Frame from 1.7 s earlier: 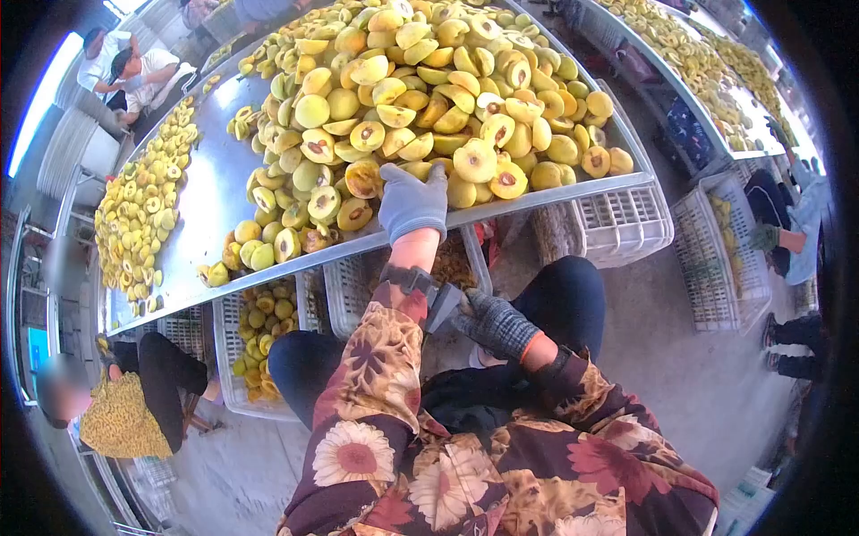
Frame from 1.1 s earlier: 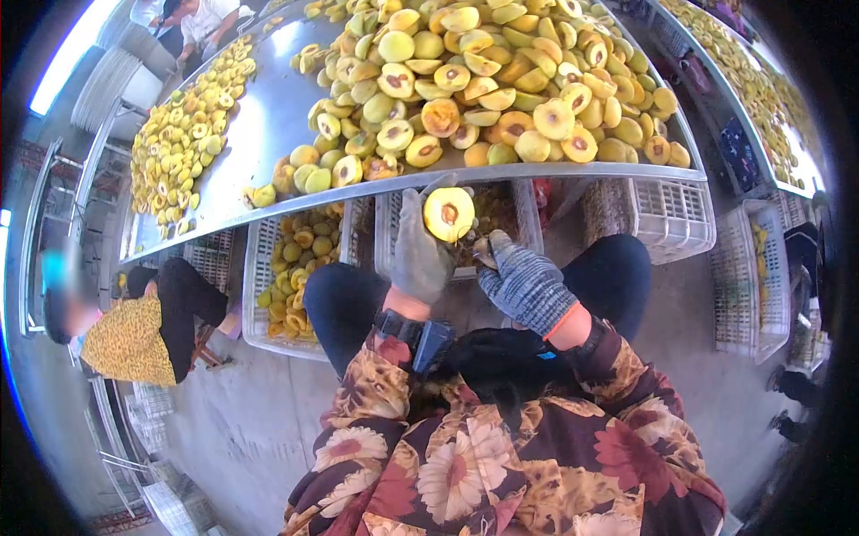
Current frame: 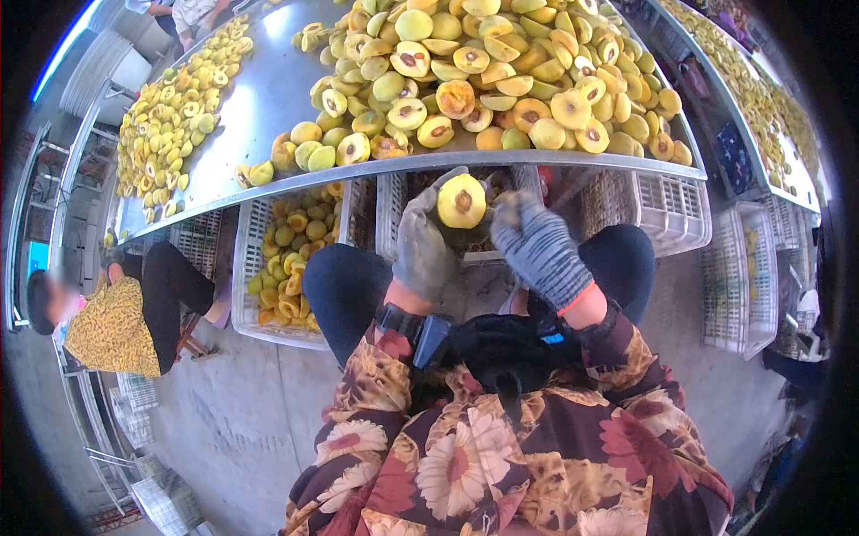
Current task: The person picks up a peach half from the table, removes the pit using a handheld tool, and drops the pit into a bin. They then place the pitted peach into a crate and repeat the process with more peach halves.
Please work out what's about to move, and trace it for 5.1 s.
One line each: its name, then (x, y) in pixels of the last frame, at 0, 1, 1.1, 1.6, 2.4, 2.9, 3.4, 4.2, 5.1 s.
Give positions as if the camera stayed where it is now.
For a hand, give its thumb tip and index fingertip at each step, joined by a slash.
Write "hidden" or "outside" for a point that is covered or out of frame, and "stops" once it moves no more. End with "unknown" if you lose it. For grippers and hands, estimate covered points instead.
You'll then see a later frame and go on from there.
metal pitting tool: (494, 209) (470, 226) (468, 226) (466, 221) (468, 240) (468, 246) (469, 248) (483, 223) hidden
yellow peach half: (462, 201) (455, 213) (455, 211) (454, 206) (457, 222) (461, 222) (471, 225) (453, 176) hidden
left hand: (442, 186)/(471, 176) (423, 189)/(465, 187) (420, 189)/(462, 183) (415, 183)/(460, 178) (419, 177)/(473, 198) (427, 178)/(472, 203) (457, 173)/(485, 212) (409, 152)/(456, 154) (567, 123)/(530, 89)
right hand: (495, 213)/(505, 200) (464, 250)/(474, 224) (461, 247)/(470, 224) (461, 246)/(473, 217) (466, 273)/(468, 275) (469, 279)/(468, 274) (475, 277)/(475, 286) (497, 240)/(491, 248) (507, 265)/(515, 253)

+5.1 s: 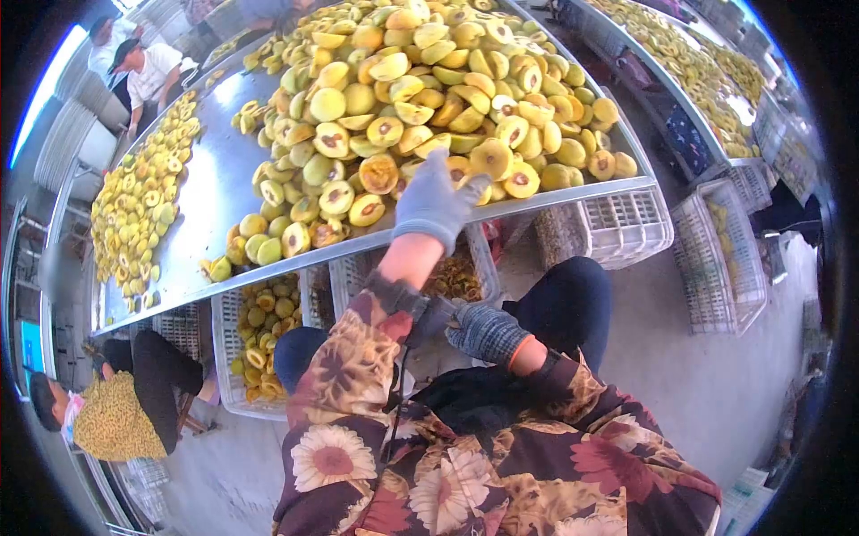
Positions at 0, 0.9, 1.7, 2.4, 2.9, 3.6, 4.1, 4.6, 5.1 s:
metal pitting tool: hidden hidden (433, 280) (410, 313) (410, 318) (404, 323) (404, 331) (396, 309) (449, 290)
yellow peach half: (519, 180) (512, 171) (383, 291) (386, 310) (389, 311) (385, 314) (389, 312) (383, 275) (289, 301)
left hand: (482, 183)/(441, 153) (445, 210)/(416, 178) (341, 274)/(388, 257) (338, 283)/(395, 280) (341, 280)/(397, 283) (335, 274)/(389, 284) (349, 266)/(398, 293) (330, 252)/(381, 244) (280, 281)/(284, 273)
right hand: (451, 330)/(459, 315) (508, 191)/(522, 168) (418, 308)/(429, 285) (415, 334)/(424, 302) (410, 342)/(416, 309) (401, 345)/(408, 342) (417, 365)/(412, 362) (412, 329)/(409, 335) (446, 301)/(451, 276)

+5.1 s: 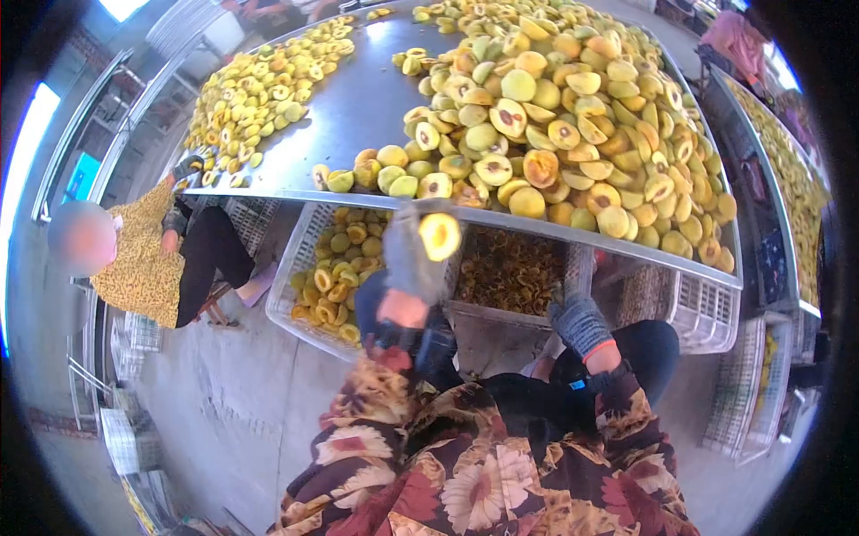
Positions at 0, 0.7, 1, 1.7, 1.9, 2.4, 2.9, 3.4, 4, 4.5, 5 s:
metal pitting tool: (556, 297) (534, 318) (544, 309) (510, 281) (508, 280) (498, 291) (497, 305) (500, 300) (522, 298) (523, 302) (526, 295)
yellow peach half: hidden (421, 111) (426, 139) (494, 267) (494, 271) (488, 271) (492, 281) (502, 272) (518, 274) (523, 274) (527, 271)
left hand: (439, 213)/(443, 208) (428, 130)/(433, 116) (428, 148)/(425, 137) (469, 239)/(505, 234) (472, 242)/(506, 240) (468, 242)/(499, 253) (476, 235)/(510, 273) (477, 226)/(521, 256) (487, 224)/(534, 260) (493, 231)/(534, 257) (508, 224)/(543, 252)
right hand: (550, 305)/(560, 286) (532, 328)/(540, 319) (535, 323)/(548, 307) (504, 301)/(522, 279) (499, 300)/(512, 280) (489, 311)/(498, 294) (490, 326)/(498, 314) (493, 313)/(490, 319) (514, 325)/(510, 319) (525, 329)/(512, 314) (513, 309)/(513, 321)

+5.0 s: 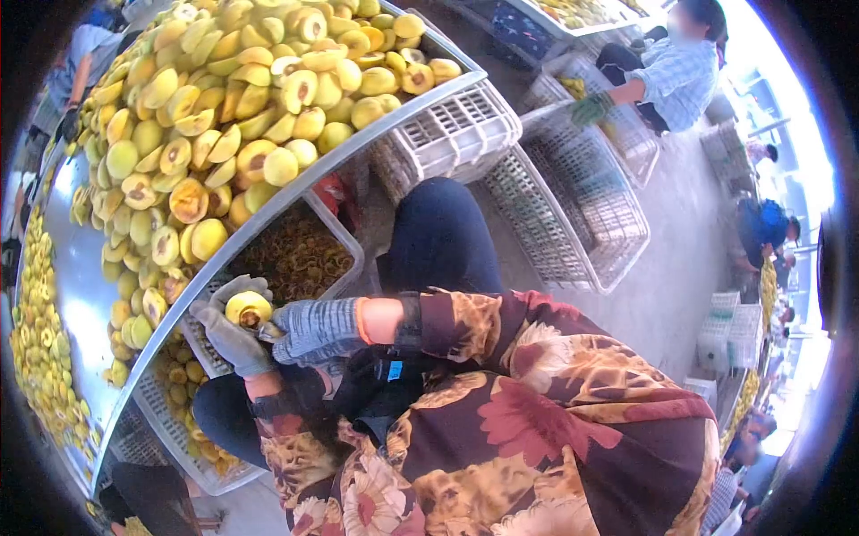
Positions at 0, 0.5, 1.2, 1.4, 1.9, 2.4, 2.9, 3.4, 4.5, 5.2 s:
metal pitting tool: (268, 330) (268, 328) (284, 259) (305, 285) (323, 303) (257, 288) (238, 318) (267, 340) (261, 334) (262, 347)
yellow peach half: (248, 311) (261, 296) (161, 424) hidden hidden hidden hidden hidden hidden hidden
yellow peach half: (109, 268) (109, 268) (109, 268) (109, 268) (105, 269) (136, 287) (238, 333) (241, 331) (245, 322) (253, 332)
left hand: (192, 302)/(244, 278) (204, 278)/(259, 267) (143, 419)/(144, 403) (145, 420)/(145, 420) (106, 285)/(94, 283) (132, 311)/(115, 294) (177, 367)/(201, 319) (181, 357)/(212, 315) (199, 345)/(217, 313) (192, 348)/(226, 318)
right hand: (272, 353)/(284, 359) (287, 334)/(286, 346) (298, 276)/(291, 248) (313, 303)/(314, 277) (331, 323)/(335, 305) (260, 315)/(270, 301) (234, 342)/(236, 329) (276, 359)/(269, 329) (266, 353)/(267, 329) (271, 373)/(273, 347)

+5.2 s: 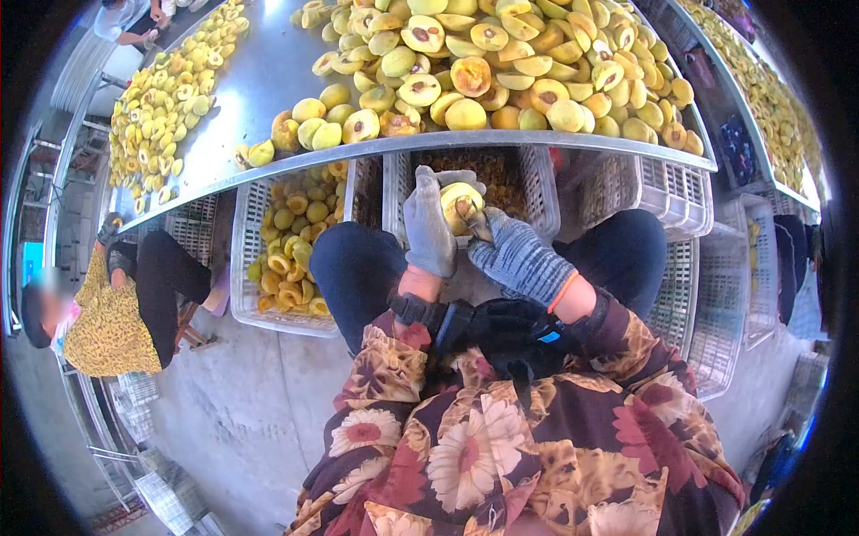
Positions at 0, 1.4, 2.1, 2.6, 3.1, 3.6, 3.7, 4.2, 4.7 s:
metal pitting tool: (475, 221) (462, 226) (464, 225) (471, 226) (472, 227) (490, 206) (495, 198) (516, 163) (515, 230)
yellow peach half: (460, 208) (456, 201) (461, 201) (469, 198) (472, 202) (463, 218) (457, 215) (445, 204) (257, 231)
left hand: (420, 170)/(466, 176) (426, 174)/(445, 177) (427, 175)/(449, 177) (439, 169)/(459, 175) (447, 168)/(468, 181) (439, 177)/(459, 191) (453, 178)/(452, 173) (413, 168)/(423, 155) (251, 239)/(232, 234)
right hand: (467, 247)/(481, 229) (455, 251)/(462, 252) (461, 246)/(461, 230) (471, 262)/(469, 265) (473, 246)/(481, 233) (506, 208)/(504, 198) (514, 203)/(512, 195) (526, 186)/(530, 176) (515, 248)/(523, 228)

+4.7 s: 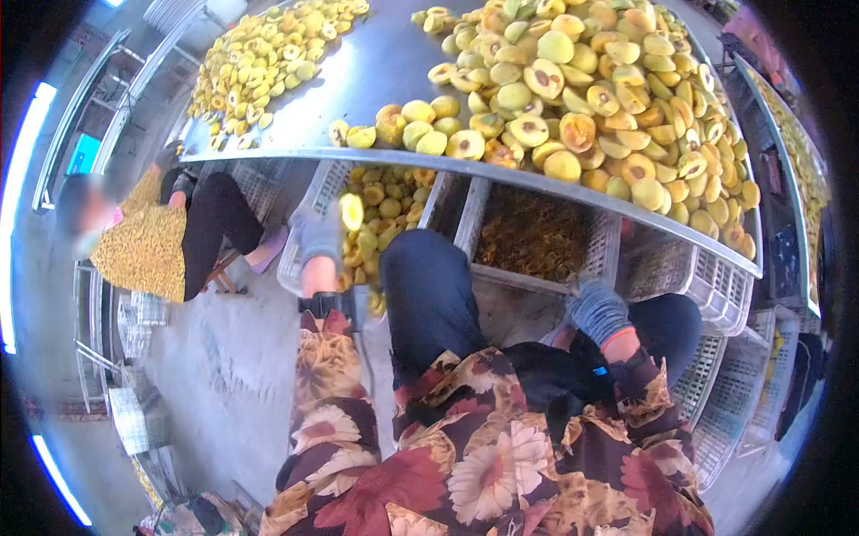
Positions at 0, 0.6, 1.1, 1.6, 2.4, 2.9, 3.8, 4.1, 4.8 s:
metal pitting tool: (574, 284) (580, 304) (667, 194) (692, 208) (575, 267) (559, 269) (569, 273) (579, 257) (653, 154)
yellow peach half: (647, 193) (647, 193) (648, 190) (645, 196) (553, 241) (546, 250) (557, 241) (529, 209) hidden
left hand: (334, 214)/(315, 203) (574, 185)/(554, 166) (656, 199)/(643, 179) (653, 206)/(653, 175) (533, 207)/(573, 223) (527, 205)/(569, 228) (549, 196)/(581, 229) (515, 174)/(540, 176) (506, 201)/(505, 187)
right hand: (570, 300)/(582, 284) (578, 319)/(583, 309) (660, 200)/(672, 196) (682, 219)/(671, 215) (566, 287)/(586, 255) (553, 289)/(569, 270) (574, 296)/(557, 303) (566, 276)/(563, 268) (649, 174)/(658, 160)

